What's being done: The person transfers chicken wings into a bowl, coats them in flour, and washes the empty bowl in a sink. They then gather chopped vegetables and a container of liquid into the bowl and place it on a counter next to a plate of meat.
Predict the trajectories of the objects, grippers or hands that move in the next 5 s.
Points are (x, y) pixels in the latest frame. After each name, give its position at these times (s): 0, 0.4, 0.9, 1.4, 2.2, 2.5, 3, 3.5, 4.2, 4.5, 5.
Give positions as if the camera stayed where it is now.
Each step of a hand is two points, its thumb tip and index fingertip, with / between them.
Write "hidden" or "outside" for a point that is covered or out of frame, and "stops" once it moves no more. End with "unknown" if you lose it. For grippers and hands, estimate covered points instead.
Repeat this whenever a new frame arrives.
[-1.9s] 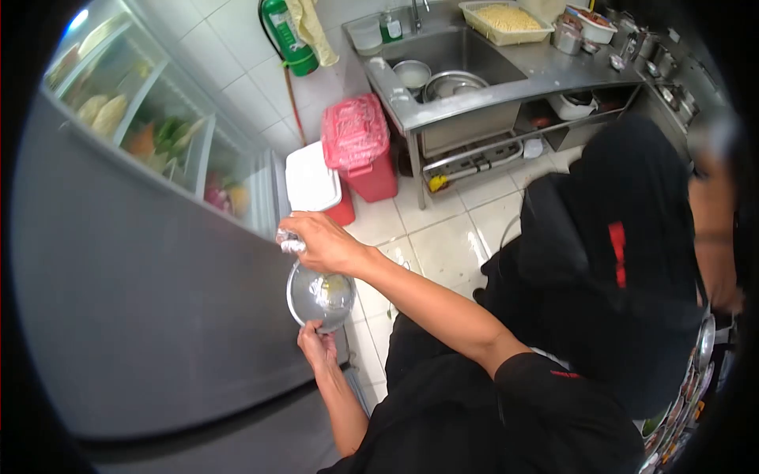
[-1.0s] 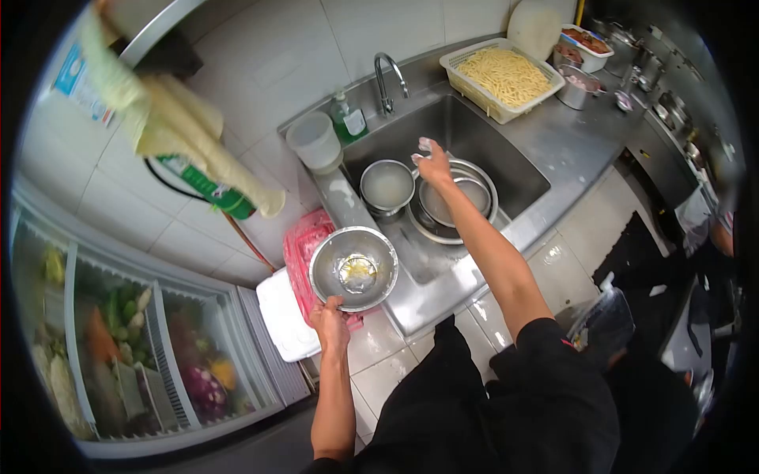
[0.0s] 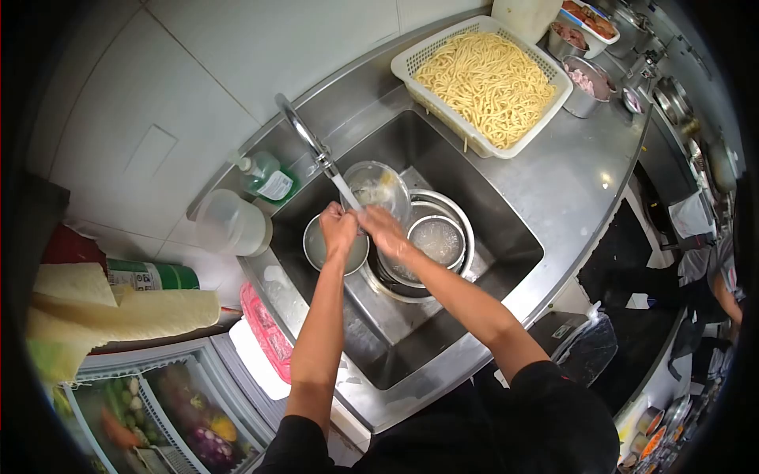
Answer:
steel mixing bowl: (376, 194) (373, 211) (365, 201) (353, 222) (362, 237) (364, 258) (336, 304) (407, 423) outside outside outside
left hand: (351, 209)/(350, 210) (363, 174)/(365, 177) (346, 213)/(360, 212) (341, 244)/(332, 233) (353, 263)/(354, 262) (354, 273)/(376, 273) (353, 320)/(367, 328) (393, 433)/(404, 418) outside outside outside
right hand: (360, 218)/(363, 213) (378, 205)/(386, 214) (359, 228)/(354, 223) (381, 209)/(362, 193) (321, 177)/(325, 172) (319, 171)/(317, 158) (414, 258)/(410, 263) (430, 433)/(423, 432) outside outside outside

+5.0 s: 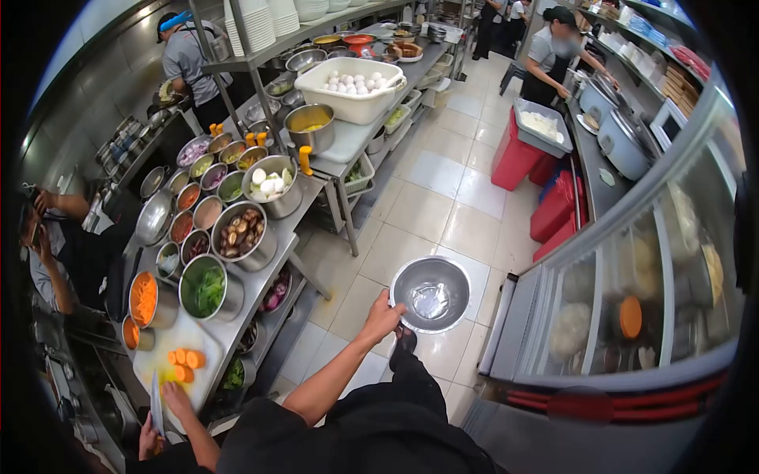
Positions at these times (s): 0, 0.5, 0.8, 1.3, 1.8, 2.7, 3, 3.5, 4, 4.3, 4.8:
steel mixing bowl: (431, 294) (421, 156) (406, 70) (337, 48) (341, 56) stops
steel mixing bowl: hidden (369, 62) (369, 62) (369, 62) (369, 61) (392, 29) (426, 35) (436, 48) (374, 52) (338, 62) (341, 72)
left hand: (402, 305)/(398, 296) (399, 149)/(395, 146) (388, 66)/(386, 69) (343, 47)/(343, 54) (358, 65)/(353, 68) (383, 33)/(383, 33) (423, 39)/(423, 38) (438, 46)/(438, 46) (435, 87)/(440, 94) (384, 106)/(381, 112) (277, 140)/(268, 153)
right hand: (471, 453)/(473, 456) (499, 248)/(499, 251) (489, 182)/(489, 188) (495, 226)/(498, 229) (470, 102)/(471, 103) (451, 71)/(453, 71) (448, 60)/(449, 61) (442, 51)/(436, 54) (381, 49)/(375, 53) (348, 58)/(343, 60) (351, 62)/(347, 63)

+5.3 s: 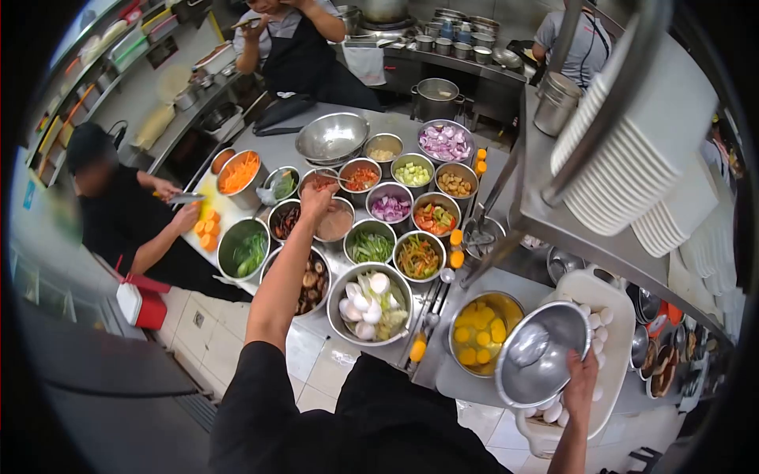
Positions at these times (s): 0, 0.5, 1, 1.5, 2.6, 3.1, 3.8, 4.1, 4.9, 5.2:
steel mixing bowl: (543, 353) (433, 313) (422, 275) (403, 240) (409, 207) (416, 233) (410, 243) (408, 247) (425, 242) (432, 225)
metal spoon: (340, 179) (348, 174) (344, 175) (340, 176) (387, 185) (437, 167) (447, 174) (446, 179) (443, 167) (422, 166)
left hand: (336, 183)/(329, 182) (334, 156)/(333, 165) (333, 159)/(337, 168) (323, 161)/(329, 169) (358, 181)/(363, 184) (433, 153)/(433, 160) (446, 161)/(447, 169) (445, 165)/(446, 174) (425, 150)/(430, 157) (399, 141)/(403, 152)
right hand: (574, 347)/(570, 333) (454, 308)/(457, 297) (439, 283)/(444, 272) (425, 246)/(431, 240) (434, 219)/(440, 220) (440, 247)/(448, 242) (434, 255)/(441, 251) (433, 258)/(438, 253) (445, 256)/(450, 251) (453, 243)/(456, 244)

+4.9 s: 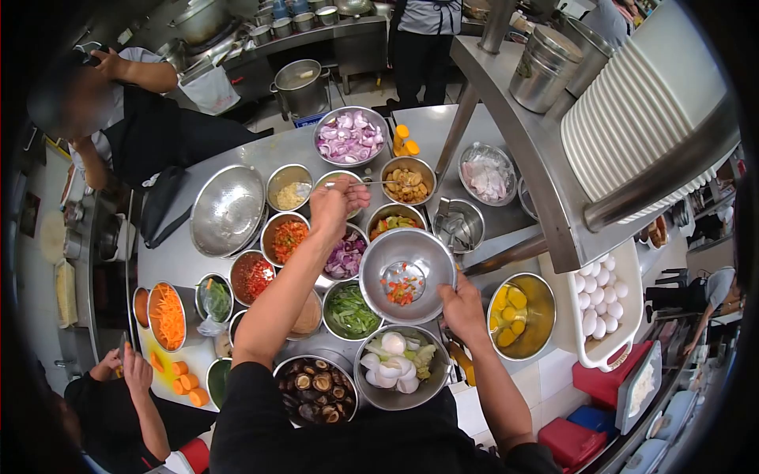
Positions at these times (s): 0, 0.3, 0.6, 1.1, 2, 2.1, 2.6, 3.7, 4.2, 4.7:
steel mixing bowl: (408, 275) (404, 252) (406, 263) (404, 276) (394, 263) (395, 266) (477, 346) hidden (607, 454) outside
metal spoon: (378, 182) (379, 225) (367, 180) (388, 182) (325, 229) (287, 229) hidden hidden hidden hidden
left hand: (346, 174)/(356, 178) (331, 210)/(340, 216) (356, 169)/(361, 175) (373, 159)/(377, 171) (261, 235)/(276, 239) (236, 234)/(251, 237) (273, 269)/(244, 267) unknown
right hand: (443, 284)/(441, 271) (443, 265)/(441, 257) (443, 274)/(441, 260) (444, 284)/(441, 273) (433, 271)/(431, 258) (435, 274)/(433, 260) (520, 356)/(520, 339) unknown

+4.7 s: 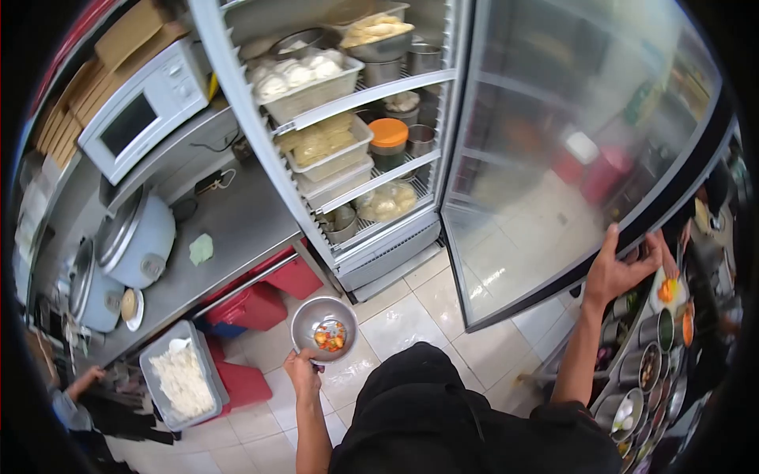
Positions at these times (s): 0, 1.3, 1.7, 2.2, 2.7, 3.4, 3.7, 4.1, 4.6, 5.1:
steel mixing bowl: (324, 328) (431, 265) (434, 285) (421, 296) (410, 320) (371, 281) (350, 288) (354, 289) (347, 317) (326, 464)
glass refrigerator door: (569, 160) (562, 137) (568, 158) (583, 112) (578, 92) hidden hidden hidden hidden hidden
round lidded plastic container of brown liquid: (362, 12) (362, 12) (362, 12) (362, 12) (362, 12) (362, 12) (346, 18) (353, 11) (329, 16) (270, 212)
left hand: (311, 351)/(309, 346) (420, 282)/(417, 282) (421, 300)/(418, 301) (405, 316)/(404, 318) (397, 338)/(392, 342) (365, 301)/(361, 304) (355, 309)/(360, 308) (358, 308)/(358, 307) (352, 338)/(352, 340) (346, 473)/outside
right hand: (616, 225)/(648, 230) (653, 182)/(663, 190) (651, 183)/(664, 193) (651, 185)/(664, 191) (651, 188)/(667, 193) (389, 0)/outside (359, 7)/(362, 9) outside outside/(341, 2) (273, 176)/(268, 186)

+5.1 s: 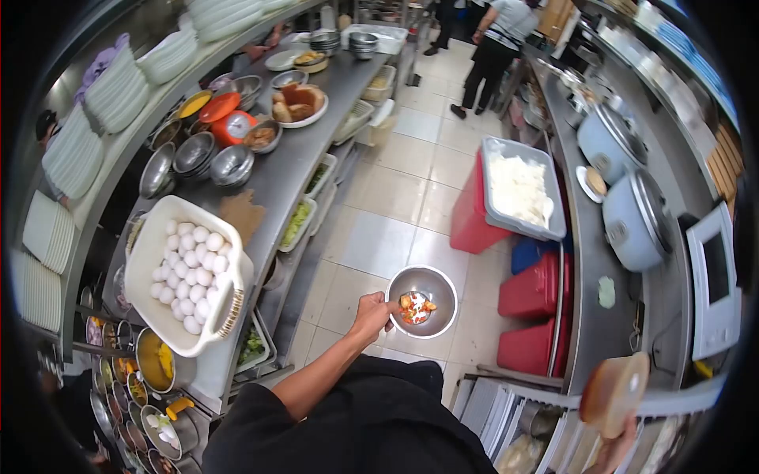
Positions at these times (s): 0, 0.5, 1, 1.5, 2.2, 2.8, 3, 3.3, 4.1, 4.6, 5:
steel mixing bowl: (421, 301) (358, 194) (296, 159) (308, 98) (314, 67) (318, 68) (319, 68) (321, 65) (320, 80) (321, 72) (321, 72)
round lidded plastic container of brown liquid: (614, 395) (512, 217) (372, 94) (350, 89) (348, 86) (350, 86) (352, 83) (354, 79) (360, 75) stops
left hand: (397, 306)/(392, 305) (340, 203)/(338, 202) (289, 172)/(288, 171) (302, 105)/(300, 105) (317, 70)/(315, 72) (318, 71)/(316, 76) (323, 71)/(322, 76) (325, 67)/(325, 71) (325, 81)/(328, 90) (342, 57)/(341, 61) (348, 57)/(351, 62)
right hand: (636, 414)/(630, 403) (538, 213)/(533, 219) (386, 77)/(389, 86) (352, 66)/(357, 70) (329, 68)/(332, 70) (334, 67)/(337, 69) (336, 64)/(339, 64) (338, 62)/(341, 62) (338, 55)/(344, 59) (337, 55)/(344, 61) (342, 49)/(350, 58)

